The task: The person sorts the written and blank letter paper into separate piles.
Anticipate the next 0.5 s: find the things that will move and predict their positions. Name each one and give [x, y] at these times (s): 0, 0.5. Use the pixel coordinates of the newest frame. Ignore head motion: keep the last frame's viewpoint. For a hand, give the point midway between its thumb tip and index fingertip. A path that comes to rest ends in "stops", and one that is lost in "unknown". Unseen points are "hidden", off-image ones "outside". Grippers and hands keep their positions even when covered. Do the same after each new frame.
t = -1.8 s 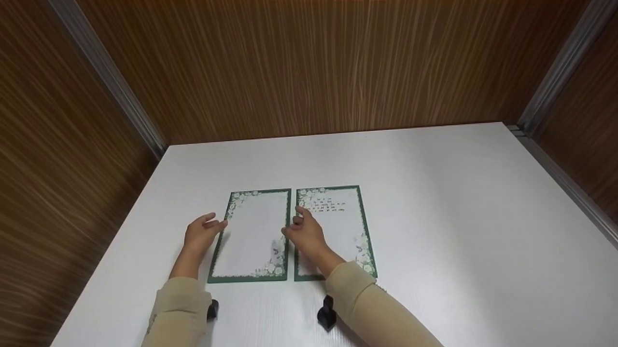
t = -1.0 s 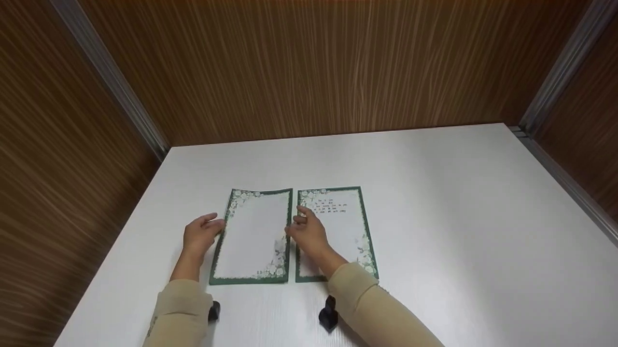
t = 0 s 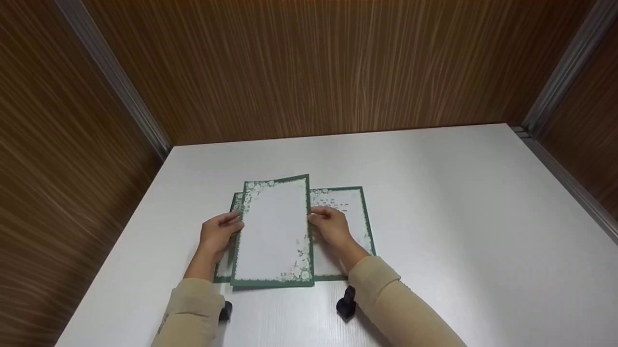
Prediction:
blank green-bordered letter paper: [275, 229] [298, 225]
left hand: [247, 215] [269, 210]
right hand: [315, 211] [338, 206]

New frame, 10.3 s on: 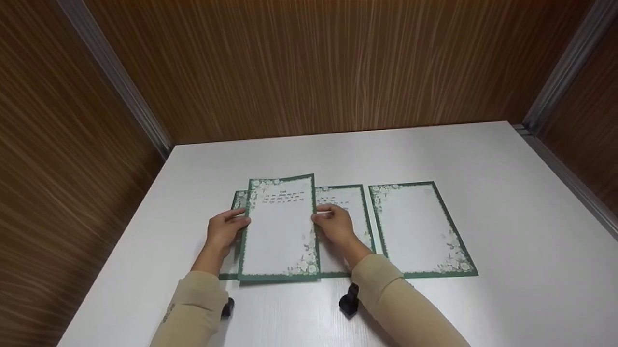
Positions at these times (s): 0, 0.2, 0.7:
green-bordered letter paper with writing: [281, 227] [289, 225] [311, 222]
left hand: [253, 212] [262, 210] [282, 207]
right hand: [320, 210] [328, 209] [349, 206]

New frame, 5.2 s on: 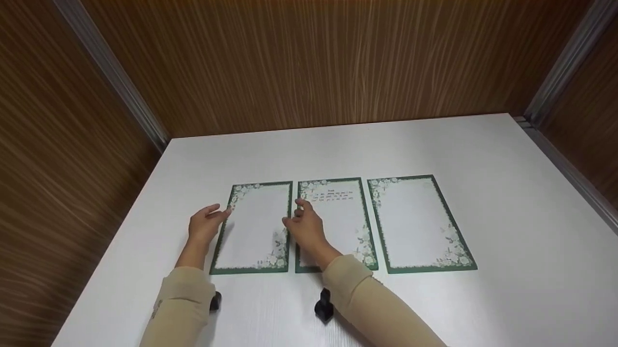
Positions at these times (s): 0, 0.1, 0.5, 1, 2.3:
blank green-bordered letter paper: [256, 226] [256, 226] [256, 226] [255, 226] [293, 220]
left hand: [229, 205] [229, 206] [230, 208] [226, 206] [265, 205]
right hand: [296, 206] [295, 206] [294, 208] [294, 205] [332, 198]

